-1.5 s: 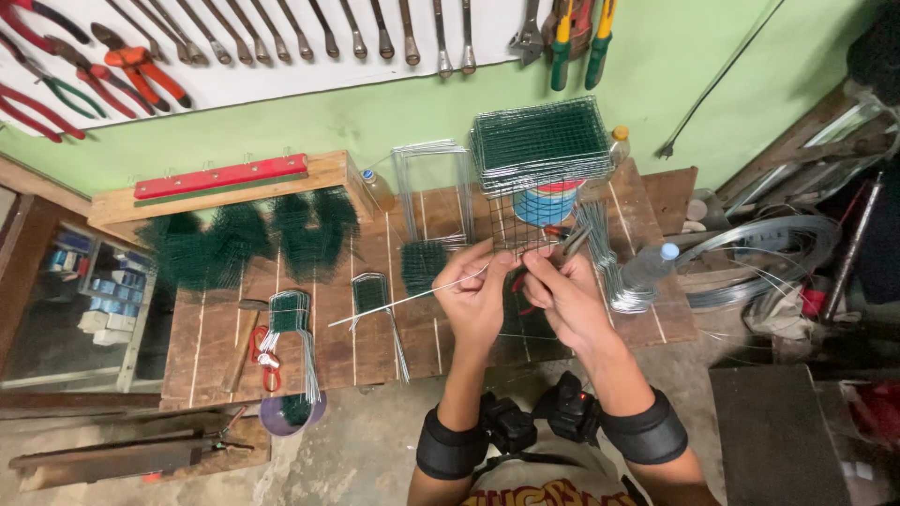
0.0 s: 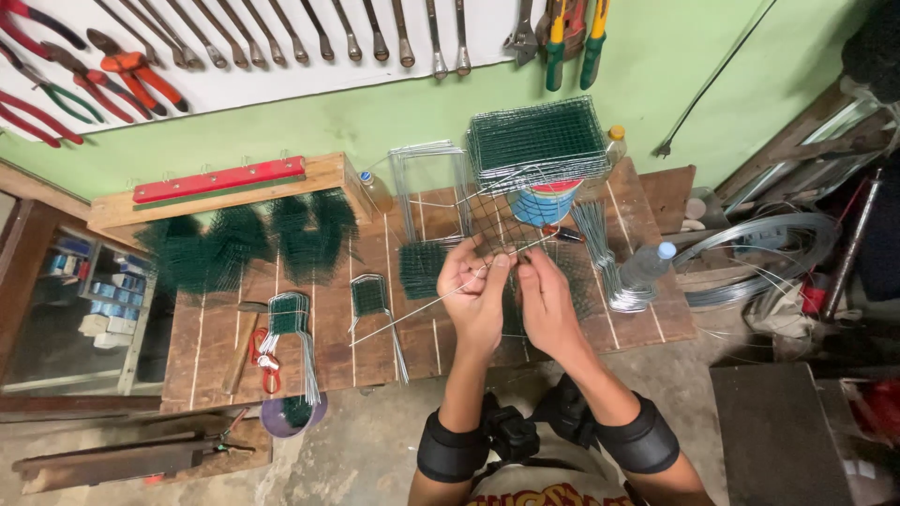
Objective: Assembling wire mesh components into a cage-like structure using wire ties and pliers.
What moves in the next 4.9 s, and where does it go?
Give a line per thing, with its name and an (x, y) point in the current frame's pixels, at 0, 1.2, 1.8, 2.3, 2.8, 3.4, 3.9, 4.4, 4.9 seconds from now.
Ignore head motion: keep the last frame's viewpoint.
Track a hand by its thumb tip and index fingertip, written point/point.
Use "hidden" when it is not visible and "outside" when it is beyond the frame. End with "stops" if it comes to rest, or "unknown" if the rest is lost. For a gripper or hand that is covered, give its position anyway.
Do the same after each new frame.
green mesh piece on bent wire frame: (501, 225) (524, 222) (527, 241) (527, 241) (529, 238) (521, 240) (512, 234) (500, 234) (506, 228)
red-handled pliers: (523, 267) (555, 245) (539, 300) (539, 304) (533, 304) (532, 302) (525, 301) (541, 287) (559, 271)
left hand: (503, 260)/(481, 237) (511, 262)/(481, 228) (506, 266)/(487, 245) (513, 266)/(497, 255) (516, 270)/(500, 254) (518, 268)/(505, 255) (516, 270)/(495, 250) (506, 268)/(478, 236) (509, 267)/(482, 232)
right hand: (524, 264)/(516, 266) (523, 254)/(534, 223) (540, 265)/(523, 304) (538, 264)/(531, 303) (540, 269)/(532, 307) (542, 269)/(530, 307) (537, 272)/(528, 308) (512, 283)/(525, 273) (525, 263)/(531, 266)

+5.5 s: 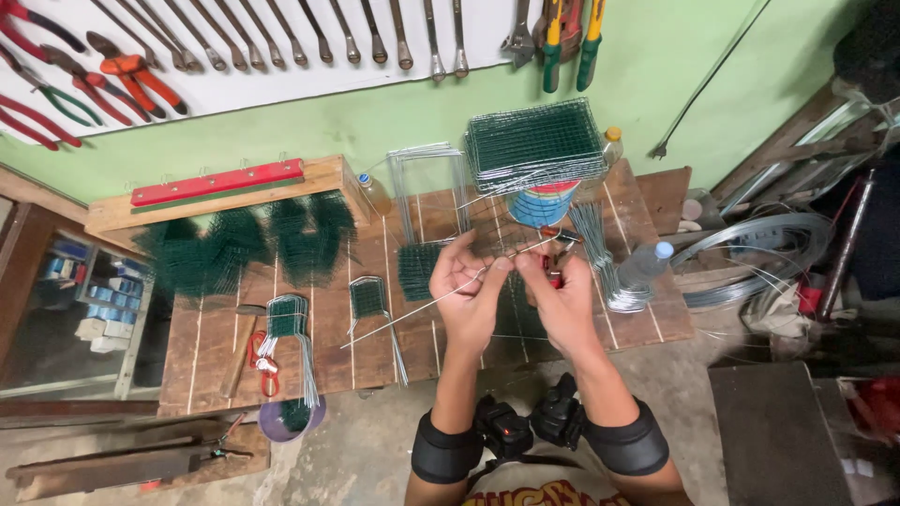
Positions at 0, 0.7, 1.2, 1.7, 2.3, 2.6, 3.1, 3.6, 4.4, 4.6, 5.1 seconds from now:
green mesh piece on bent wire frame: (503, 224) (494, 228) (492, 226) (489, 231) (491, 234) (491, 231) (490, 232) (468, 236) (481, 232) (482, 232) (520, 218)
red-handled pliers: (553, 270) (552, 262) (548, 268) (546, 270) (544, 267) (544, 264) (546, 261) (549, 275) (548, 273) (548, 271) (573, 256)
right hand: (528, 261)/(528, 258) (525, 255)/(530, 252) (517, 263)/(526, 263) (518, 263)/(528, 263) (516, 263)/(523, 257) (514, 263)/(522, 257) (516, 264)/(523, 252) (518, 273)/(515, 262) (520, 260)/(522, 261) (525, 259)/(524, 256) (556, 239)/(552, 241)

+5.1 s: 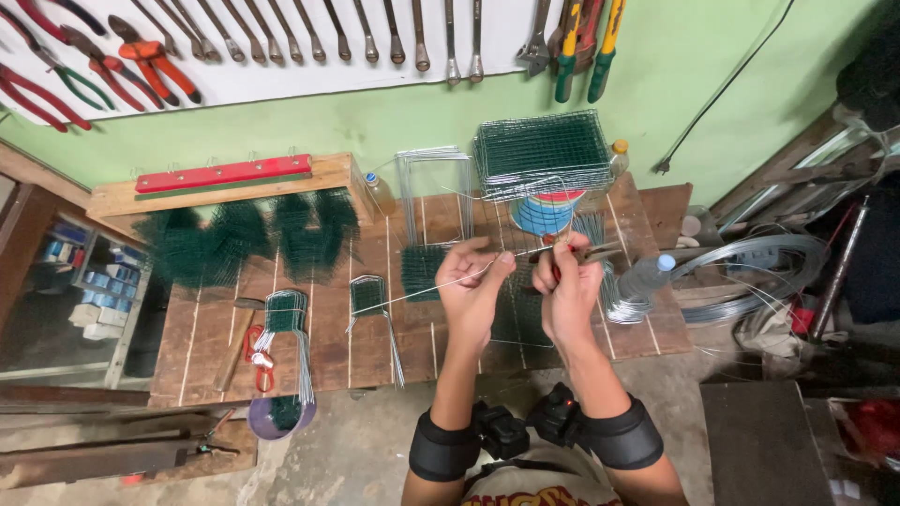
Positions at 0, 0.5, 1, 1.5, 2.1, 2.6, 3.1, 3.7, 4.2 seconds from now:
green mesh piece on bent wire frame: (526, 222) (544, 221) (526, 236) (520, 241) (524, 241) (533, 246) (555, 259) (538, 257) (534, 250)
red-handled pliers: (577, 261) (572, 259) (568, 258) (562, 264) (548, 282) (553, 289) (563, 275) (561, 297) (557, 295)
left hand: (508, 258)/(489, 239) (517, 273)/(511, 275) (508, 278)/(495, 243) (507, 290)/(495, 227) (513, 291)/(491, 227) (516, 299)/(490, 229) (534, 316)/(517, 234) (528, 297)/(501, 232) (526, 296)/(500, 232)
right hand: (560, 244)/(557, 246) (558, 241)/(545, 248) (551, 245)/(541, 256) (542, 252)/(532, 265) (524, 285)/(517, 282) (522, 289)/(530, 284) (535, 281)/(546, 266) (535, 291)/(535, 294) (529, 287)/(529, 289)

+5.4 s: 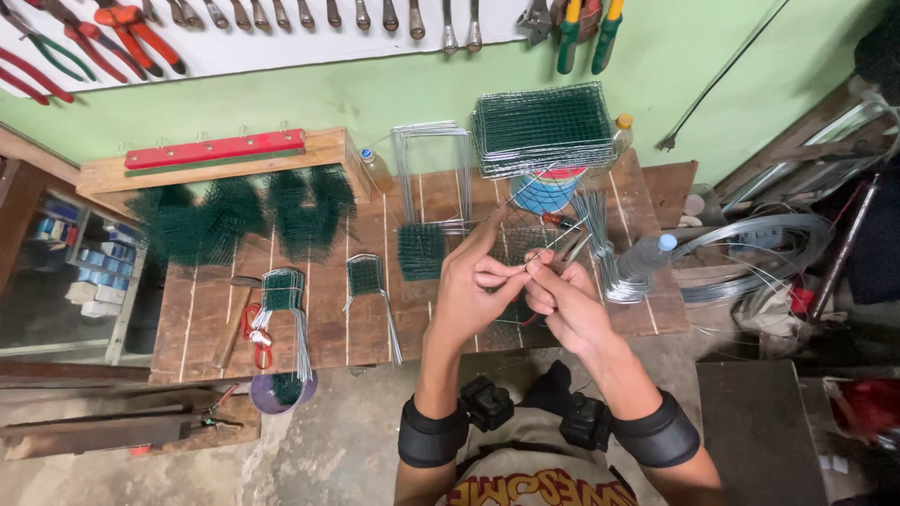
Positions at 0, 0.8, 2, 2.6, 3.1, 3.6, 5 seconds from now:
green mesh piece on bent wire frame: (534, 232) (521, 225) (529, 228) (554, 238) (534, 228) (528, 231) (529, 235)
red-handled pliers: (551, 278) (527, 268) (531, 272) (556, 252) (530, 269) (529, 294) (529, 297)
left hand: (525, 275)/(502, 209) (513, 271)/(484, 205) (517, 273)/(493, 207) (528, 296)/(507, 213) (515, 260)/(496, 214) (511, 258)/(516, 232) (517, 261)/(527, 228)
right hand: (532, 263)/(530, 264) (526, 272)/(526, 273) (532, 271)/(530, 267) (535, 272)/(545, 256) (537, 268)/(525, 287) (534, 266)/(519, 295) (535, 270)/(527, 300)

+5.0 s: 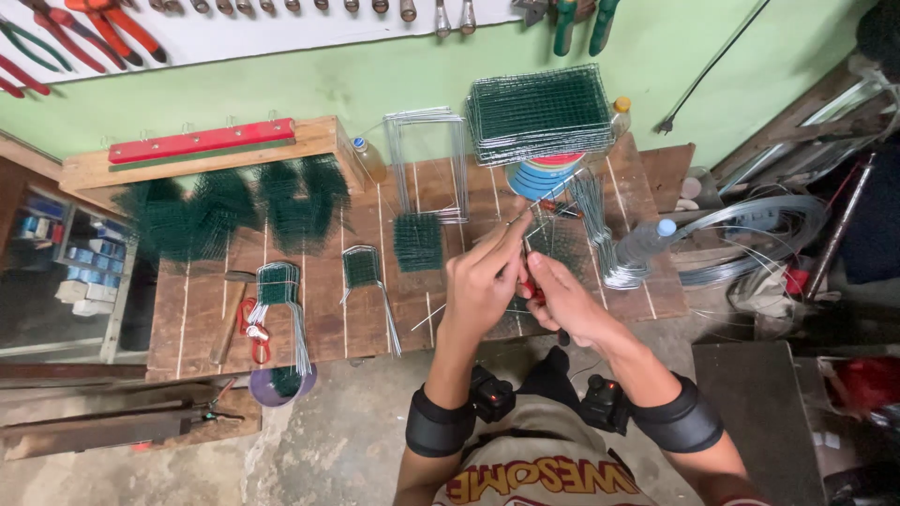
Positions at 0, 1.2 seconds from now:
red-handled pliers: (529, 282) (561, 257)
left hand: (517, 245)/(527, 211) (515, 245)/(508, 218)
right hand: (535, 255)/(528, 285) (530, 247)/(526, 250)

